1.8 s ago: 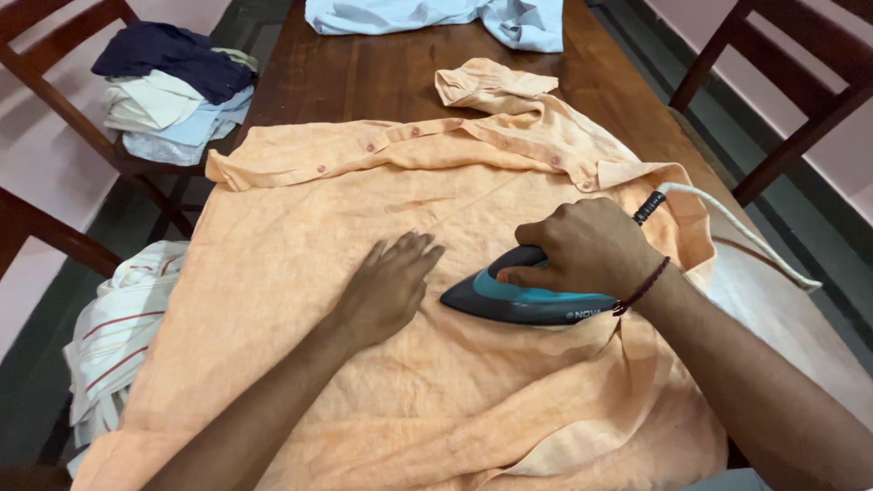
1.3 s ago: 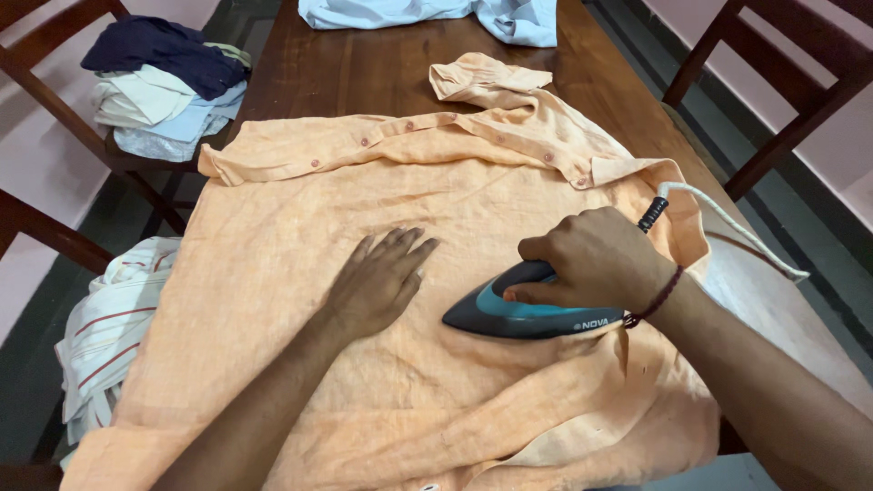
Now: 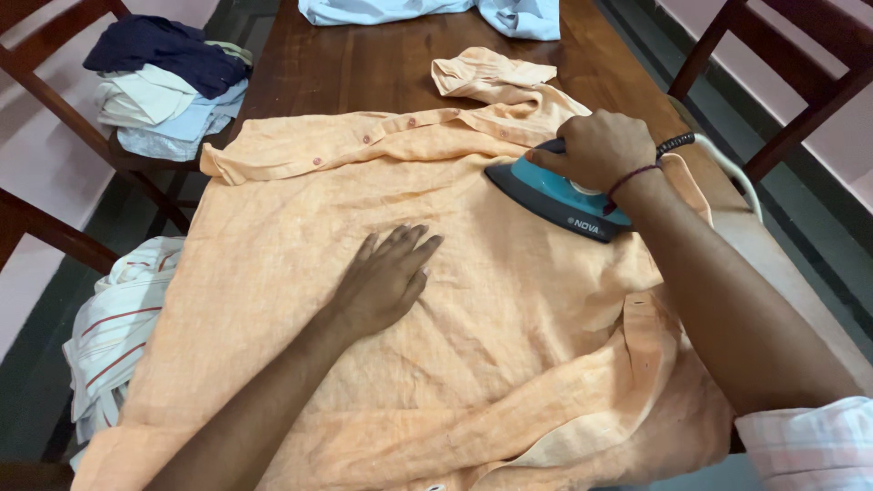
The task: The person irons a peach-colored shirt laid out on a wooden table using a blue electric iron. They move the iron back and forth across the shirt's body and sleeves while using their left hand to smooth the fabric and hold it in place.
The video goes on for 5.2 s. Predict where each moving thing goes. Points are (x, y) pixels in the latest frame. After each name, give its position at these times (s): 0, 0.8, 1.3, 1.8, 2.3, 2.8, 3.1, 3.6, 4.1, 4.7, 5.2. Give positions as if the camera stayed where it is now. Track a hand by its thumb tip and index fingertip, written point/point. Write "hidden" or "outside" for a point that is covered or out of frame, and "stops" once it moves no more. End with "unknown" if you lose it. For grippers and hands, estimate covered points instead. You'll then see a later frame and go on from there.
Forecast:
blue and black electric iron: (562, 195) (559, 187) (565, 222) (575, 260) (533, 247) (510, 206) (522, 193) (520, 192) (498, 225) (495, 219) (533, 190)
left hand: (424, 275)/(434, 237) (422, 273)/(434, 234) (428, 276)/(437, 237) (431, 285)/(433, 241) (429, 288)/(429, 241) (422, 287)/(422, 242) (408, 286)/(405, 239) (403, 289)/(397, 238) stops
right hand: (526, 160)/(573, 156) (525, 153)/(565, 147) (534, 193)/(574, 186) (553, 235)/(591, 219) (502, 214)/(552, 210) (479, 173)/(523, 170) (489, 154)/(534, 154) (489, 154)/(532, 154) (460, 201)/(501, 186) (456, 189)/(496, 179) (502, 154)/(545, 148)

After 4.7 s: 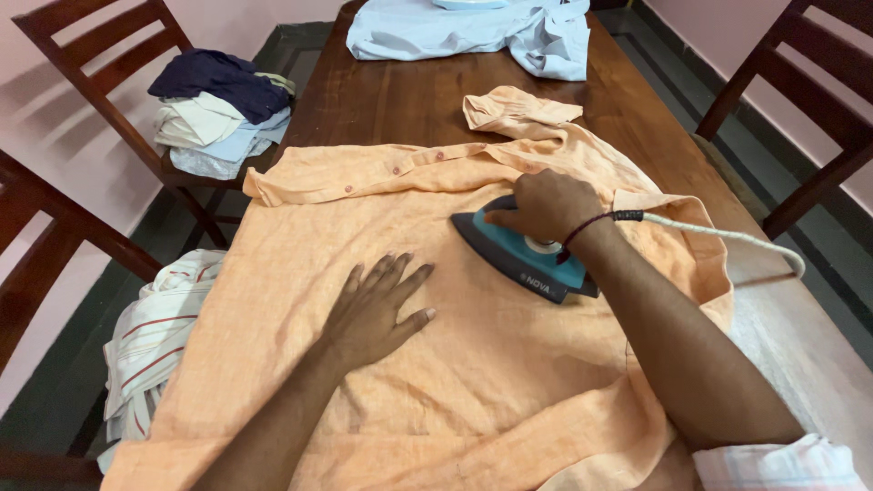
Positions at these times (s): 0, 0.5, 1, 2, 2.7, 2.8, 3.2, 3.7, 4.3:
blue and black electric iron: (524, 252) (563, 225) (569, 242) (591, 347) (593, 324) (591, 314) (590, 307) (612, 347) (610, 298)
left hand: (432, 315)/(426, 265) (431, 311)/(427, 263) (431, 311)/(427, 262) (429, 310)/(425, 262) (480, 310)/(507, 286) (481, 309)/(506, 280) (487, 300)/(509, 270) (546, 298)/(569, 287) (570, 260)/(585, 236)
right hand: (487, 221)/(527, 213) (533, 189)/(575, 185) (535, 216)/(565, 203) (586, 347)/(615, 314) (575, 314)/(597, 293) (571, 302)/(600, 284) (573, 297)/(599, 278) (599, 338)/(633, 310) (593, 288)/(612, 263)

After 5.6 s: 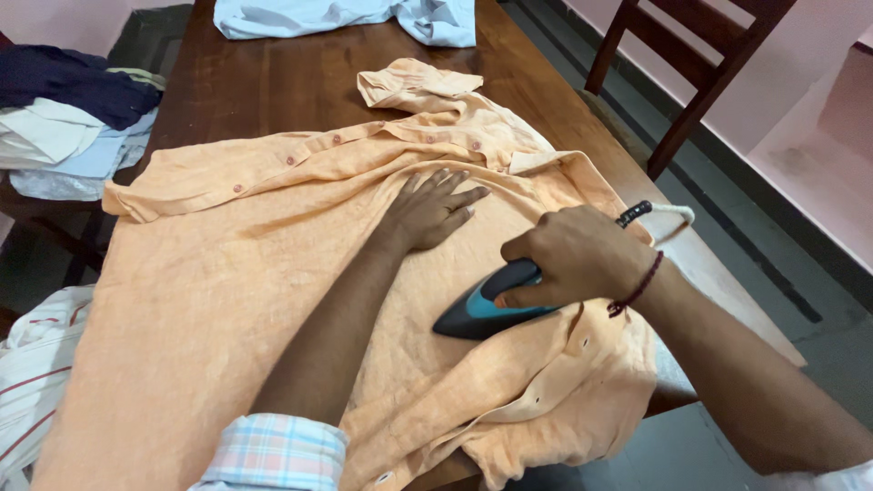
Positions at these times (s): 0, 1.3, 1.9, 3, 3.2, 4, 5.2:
blue and black electric iron: (498, 303) (502, 251) (408, 270) (400, 276) (401, 286) (397, 250) (368, 321)
peach button-up shirt: (362, 307) (349, 308) (337, 311) (337, 311) (337, 311) (343, 308) (329, 319)
left hand: (471, 212)/(485, 189) (310, 326)/(301, 273) (297, 336)/(287, 280) (263, 341)/(250, 286) (272, 307)/(272, 264) (298, 240)/(300, 206) (286, 245)/(289, 211)
right hand: (501, 304)/(519, 273) (460, 218)/(510, 215) (363, 245)/(410, 227) (357, 252)/(403, 232) (358, 263)/(403, 245) (355, 226)/(399, 211) (332, 312)/(373, 280)

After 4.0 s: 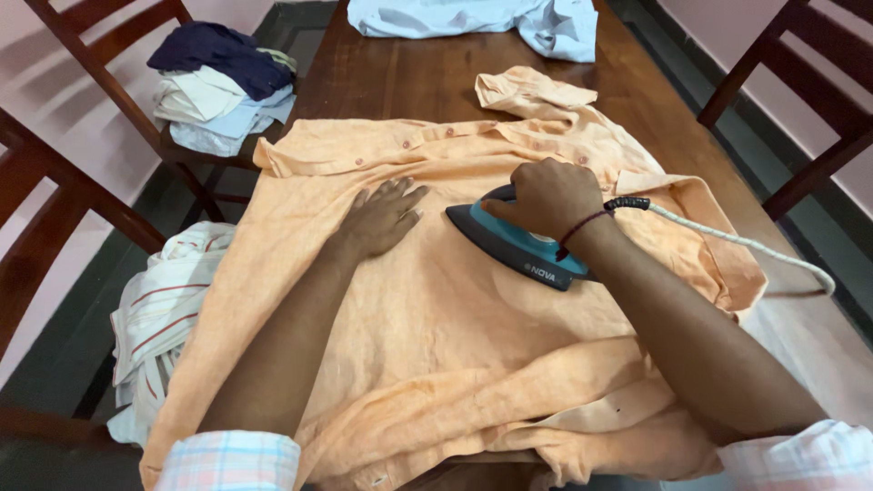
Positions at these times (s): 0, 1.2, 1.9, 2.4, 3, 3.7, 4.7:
blue and black electric iron: (518, 240) (490, 299) (460, 237) (430, 257) (403, 312) (386, 244) (370, 320)
left hand: (418, 217)/(423, 187) (409, 219)/(416, 189) (348, 269)/(339, 231) (343, 267)/(337, 229) (327, 267)/(326, 231) (299, 269)/(297, 238) (290, 268)/(290, 237)
right hand: (486, 210)/(526, 204) (462, 283)/(498, 263) (421, 218)/(460, 199) (395, 241)/(433, 218) (367, 307)/(407, 277) (346, 227)/(385, 206) (332, 318)/(373, 285)

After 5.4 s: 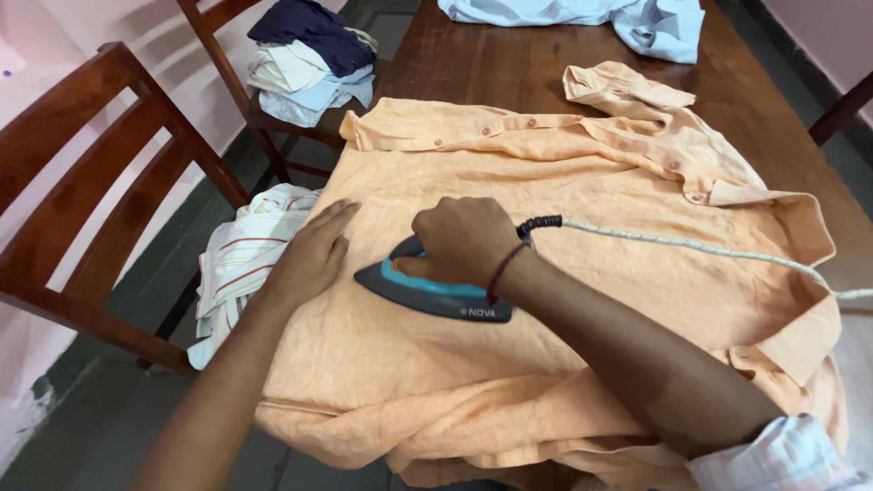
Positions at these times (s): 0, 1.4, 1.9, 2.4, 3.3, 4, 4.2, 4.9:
blue and black electric iron: (434, 286) (407, 316) (423, 360) (465, 334) (564, 273) (594, 328) (599, 322) (662, 248)
peach button-up shirt: (518, 276) (518, 276) (518, 276) (538, 295) (528, 289) stops
left hand: (341, 240)/(354, 206) (312, 277)/(319, 243) (311, 270)/(320, 240) (371, 278)/(392, 242) (405, 281)/(403, 244) (408, 280)/(405, 243) (433, 280)/(438, 241) (500, 263)/(502, 225)
right hand: (396, 271)/(441, 249) (366, 307)/(409, 272) (378, 356)/(413, 307) (421, 319)/(468, 287) (532, 246)/(579, 232) (564, 309)/(605, 285) (566, 297)/(611, 284) (635, 211)/(683, 206)

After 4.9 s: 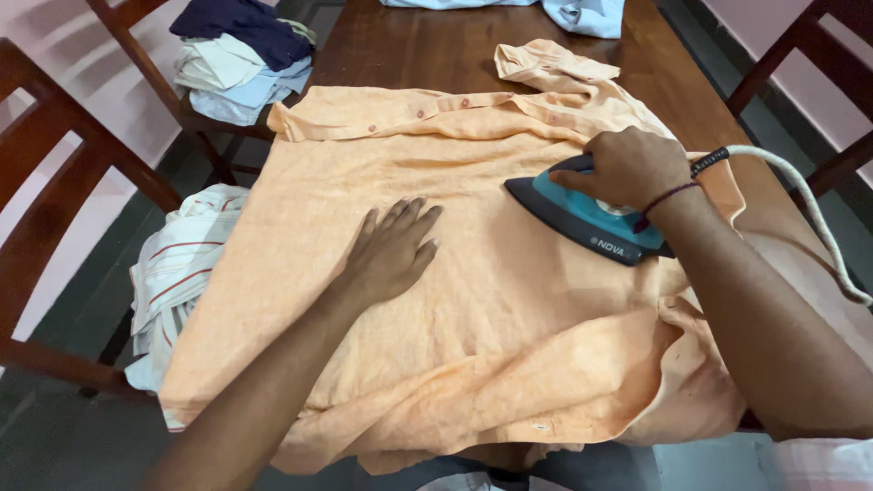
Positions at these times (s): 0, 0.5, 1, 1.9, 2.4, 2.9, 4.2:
blue and black electric iron: (582, 215) (603, 210) (599, 238) (609, 184) (603, 166) (609, 175) (629, 236)
peach button-up shirt: (447, 259) (451, 254) (453, 252) (464, 224) (462, 218) (464, 223) (466, 239)
left hand: (433, 245)/(434, 208) (441, 245)/(440, 204) (479, 233)/(479, 191) (496, 189)/(494, 153) (497, 174)/(495, 138) (497, 169)/(496, 133) (589, 203)/(603, 168)
right hand: (553, 182)/(598, 174) (573, 185)/(616, 174) (576, 222)/(608, 199) (587, 166)/(608, 150) (580, 147)/(609, 134) (585, 162)/(610, 149) (613, 223)/(636, 206)

